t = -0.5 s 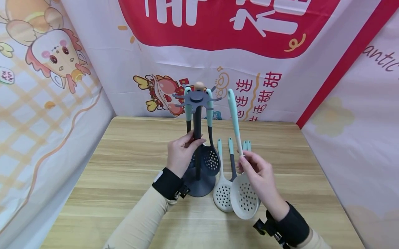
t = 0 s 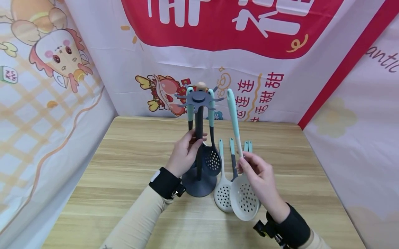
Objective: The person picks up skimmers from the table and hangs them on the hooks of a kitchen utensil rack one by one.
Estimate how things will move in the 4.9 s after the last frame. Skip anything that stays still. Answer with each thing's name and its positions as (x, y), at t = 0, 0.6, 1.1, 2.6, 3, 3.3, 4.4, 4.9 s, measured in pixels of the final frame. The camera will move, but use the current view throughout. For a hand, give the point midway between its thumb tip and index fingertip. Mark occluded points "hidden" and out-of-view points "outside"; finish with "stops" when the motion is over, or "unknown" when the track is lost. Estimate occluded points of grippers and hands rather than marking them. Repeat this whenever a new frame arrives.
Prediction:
white skimmer with mint handle: (241, 156) (241, 156) (242, 156) (236, 154) (234, 155) (231, 155) (222, 153) (218, 150)
right hand: (236, 156) (236, 157) (237, 157) (232, 157) (229, 157) (226, 158) (217, 157) (213, 156)

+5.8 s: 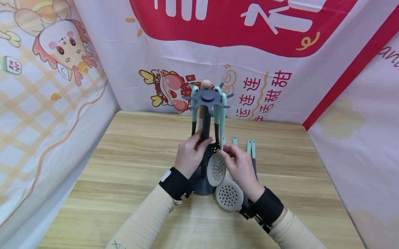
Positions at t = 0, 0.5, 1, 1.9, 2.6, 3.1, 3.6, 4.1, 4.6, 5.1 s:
right hand: (217, 149) (216, 148) (215, 149) (226, 152) (239, 159) (248, 163) (254, 165) (254, 168) (252, 169) (250, 169)

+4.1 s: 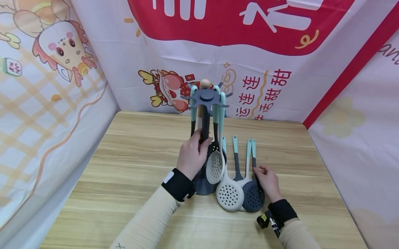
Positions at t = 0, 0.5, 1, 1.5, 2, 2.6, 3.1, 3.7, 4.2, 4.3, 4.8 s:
dark gray skimmer with mint handle: (254, 171) (255, 171) (254, 171) (254, 171) (255, 171) (257, 169) (260, 167) (262, 164) (258, 161) (257, 160) (254, 157)
right hand: (254, 167) (252, 168) (250, 168) (248, 168) (249, 168) (253, 166) (257, 164) (257, 162) (254, 158) (254, 157) (250, 153)

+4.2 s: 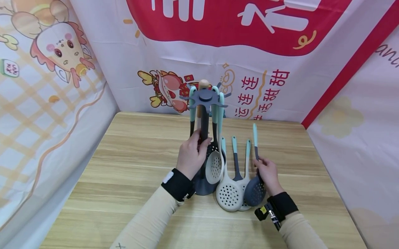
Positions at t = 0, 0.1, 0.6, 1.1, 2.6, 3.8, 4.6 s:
dark gray skimmer with mint handle: (257, 161) (257, 160) (254, 157) (252, 155) (243, 148) (242, 145) (238, 149)
right hand: (253, 158) (253, 157) (249, 154) (247, 152) (238, 146) (236, 148) (231, 154)

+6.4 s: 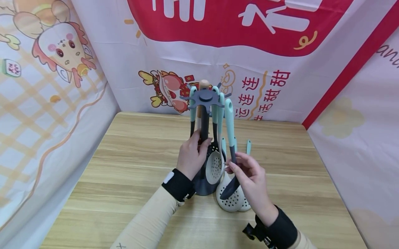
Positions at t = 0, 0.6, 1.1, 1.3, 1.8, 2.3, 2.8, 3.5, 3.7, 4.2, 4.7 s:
dark gray skimmer with mint handle: (233, 152) (231, 153) (229, 152) (228, 151) (224, 150) (221, 150) stops
right hand: (228, 159) (227, 159) (225, 158) (224, 157) (220, 157) (216, 157) (211, 160) (222, 152) (226, 152) (231, 154) (238, 155)

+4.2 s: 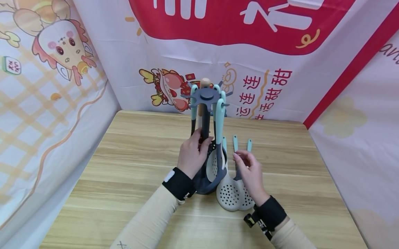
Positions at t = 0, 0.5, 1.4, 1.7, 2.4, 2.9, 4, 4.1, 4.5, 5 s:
right hand: (232, 153) (239, 154) (245, 161) (247, 163) (248, 166) (243, 167) stops

